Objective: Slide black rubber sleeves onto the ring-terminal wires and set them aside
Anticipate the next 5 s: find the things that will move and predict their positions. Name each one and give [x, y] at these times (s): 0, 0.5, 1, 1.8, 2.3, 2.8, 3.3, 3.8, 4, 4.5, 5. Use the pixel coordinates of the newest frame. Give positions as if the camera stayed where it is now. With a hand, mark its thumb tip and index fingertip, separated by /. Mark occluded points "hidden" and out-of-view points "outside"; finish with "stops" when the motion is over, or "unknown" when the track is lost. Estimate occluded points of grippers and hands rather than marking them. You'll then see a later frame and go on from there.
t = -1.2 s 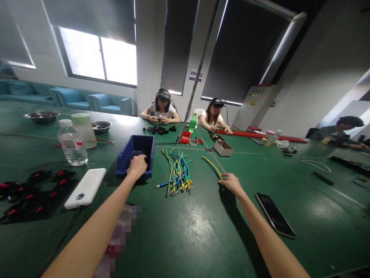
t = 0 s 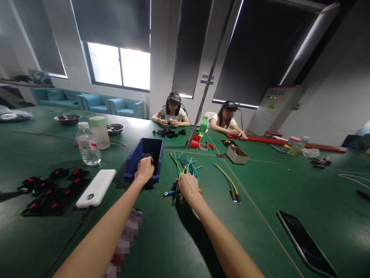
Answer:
blue ring-terminal wire: [178, 190] [186, 190] [195, 164] [200, 155] [202, 158] [230, 181] [226, 190] [227, 191] [227, 192] [227, 191] [224, 189]
black rubber sleeve: hidden hidden hidden [151, 162] [174, 196] [178, 208] [173, 204] [178, 205] [178, 205] [180, 207] [181, 208]
left hand: [152, 166]/[153, 161] [153, 166]/[153, 162] [154, 166]/[154, 162] [154, 162]/[155, 159] [177, 197]/[177, 191] [179, 210]/[182, 203] [174, 203]/[179, 198] [177, 208]/[182, 202] [177, 208]/[182, 202] [178, 209]/[185, 205] [180, 211]/[186, 205]
right hand: [177, 180]/[181, 181] [192, 181]/[190, 178] [196, 174]/[197, 167] [197, 166]/[197, 160] [191, 168]/[193, 166] [213, 185]/[216, 185] [224, 192]/[226, 192] [222, 195]/[224, 195] [221, 196]/[224, 195] [220, 197]/[223, 196] [215, 195]/[217, 194]

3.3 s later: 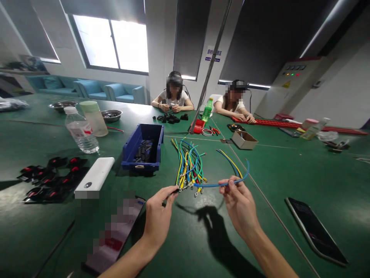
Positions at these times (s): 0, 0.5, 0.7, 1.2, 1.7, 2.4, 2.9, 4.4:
blue ring-terminal wire: [234, 182] [235, 185] [235, 185] [235, 185] [232, 181] [229, 180] [232, 180] [227, 182]
black rubber sleeve: [172, 194] [177, 195] [177, 195] [180, 196] [181, 198] [183, 199] [183, 202] [192, 200]
left hand: [173, 193]/[179, 188] [177, 197]/[182, 192] [177, 197]/[182, 191] [178, 199]/[185, 194] [179, 200]/[186, 195] [182, 203]/[189, 197] [185, 203]/[190, 200] [188, 205]/[190, 200]
right hand: [230, 182]/[231, 182] [228, 186]/[230, 185] [226, 187]/[229, 185] [225, 188]/[228, 186] [219, 185]/[221, 184] [217, 185]/[218, 185] [218, 188]/[218, 186] [202, 196]/[205, 195]

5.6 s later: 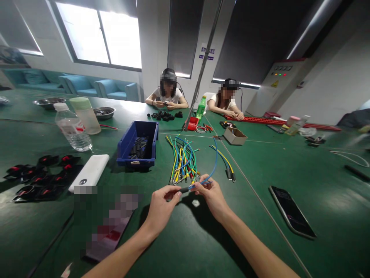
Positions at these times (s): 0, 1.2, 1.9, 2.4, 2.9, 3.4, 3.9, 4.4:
blue ring-terminal wire: [214, 168] [213, 170] [216, 169] [219, 168] [219, 167] [200, 172] [229, 151] [233, 155]
black rubber sleeve: [184, 189] [186, 191] [185, 192] [187, 193] [188, 192] [190, 195] [214, 174] [227, 177]
left hand: [182, 193]/[183, 190] [182, 196]/[185, 192] [180, 196]/[184, 194] [180, 198]/[184, 196] [185, 196]/[185, 195] [189, 200]/[189, 197] [154, 160]/[155, 157] [145, 155]/[147, 150]
right hand: [195, 184]/[201, 183] [193, 186]/[198, 185] [194, 186]/[200, 186] [194, 187]/[200, 187] [195, 186]/[199, 185] [191, 190]/[195, 174] [218, 170]/[222, 159] [231, 172]/[234, 163]

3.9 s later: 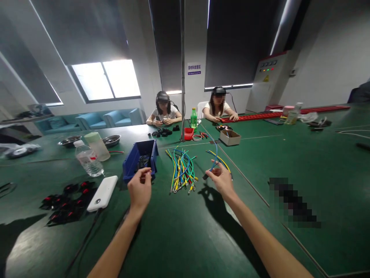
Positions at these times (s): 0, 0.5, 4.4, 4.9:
blue ring-terminal wire: [217, 153] [226, 156] [218, 162] [218, 162]
black rubber sleeve: [206, 176] [223, 177] stops
yellow-green ring-terminal wire: hidden hidden [165, 169] [201, 156]
left hand: [149, 171]/[150, 169] [146, 170]/[148, 166] [115, 213]/[100, 237] [202, 255]/[199, 264]
right hand: [206, 171]/[211, 161] [223, 172]/[225, 163] [174, 197]/[172, 199] [187, 183]/[188, 184]

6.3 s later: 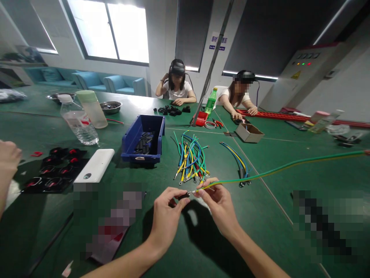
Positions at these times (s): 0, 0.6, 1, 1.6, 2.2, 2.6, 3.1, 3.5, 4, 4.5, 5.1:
yellow-green ring-terminal wire: [272, 171] [251, 163] [235, 161] [234, 160] [238, 163] [238, 163] [244, 167] [244, 166] [251, 166] [257, 166] [246, 163]
black rubber sleeve: [182, 197] [183, 198] [183, 200] [183, 202] [186, 192] [187, 193] [188, 193] [189, 192] [190, 191] [190, 194] [193, 196]
right hand: [200, 190]/[204, 189] [196, 194]/[199, 191] [204, 184]/[206, 183] [205, 184]/[208, 184] [204, 183]/[210, 181] [205, 183]/[209, 182] [205, 185]/[209, 185] [205, 184]/[210, 185] [206, 184]/[211, 185] [207, 184]/[211, 186] [208, 182]/[212, 179]

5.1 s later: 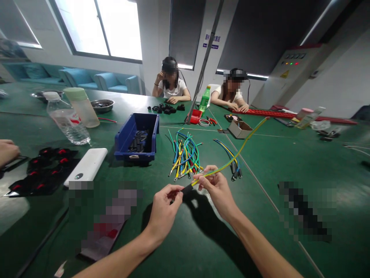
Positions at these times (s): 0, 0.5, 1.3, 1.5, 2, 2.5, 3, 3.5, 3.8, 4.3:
yellow-green ring-terminal wire: [236, 157] [233, 154] [222, 154] [220, 152] [223, 145] [244, 142] [240, 142] [235, 144] [232, 147] [229, 150]
black rubber sleeve: [187, 190] [188, 191] [189, 191] [193, 187] [219, 178] [237, 174] [236, 175] [238, 170] [237, 169] [237, 175]
blue ring-terminal wire: hidden hidden hidden hidden hidden hidden [194, 142] [191, 136] [189, 167] [193, 171]
left hand: [184, 192]/[186, 190] [185, 195]/[187, 191] [187, 193]/[190, 192] [186, 193]/[190, 190] [186, 179]/[187, 175] [184, 161]/[184, 163] [191, 151]/[190, 151] [187, 155]/[187, 158] [180, 189]/[182, 202] [181, 192]/[185, 204]
right hand: [200, 176]/[205, 173] [190, 188]/[196, 180] [191, 184]/[196, 167] [194, 181]/[200, 165] [219, 174]/[219, 161] [237, 170]/[238, 160] [238, 172]/[239, 162] [240, 175]/[236, 166] [241, 176]/[236, 164] [237, 171]/[237, 166]

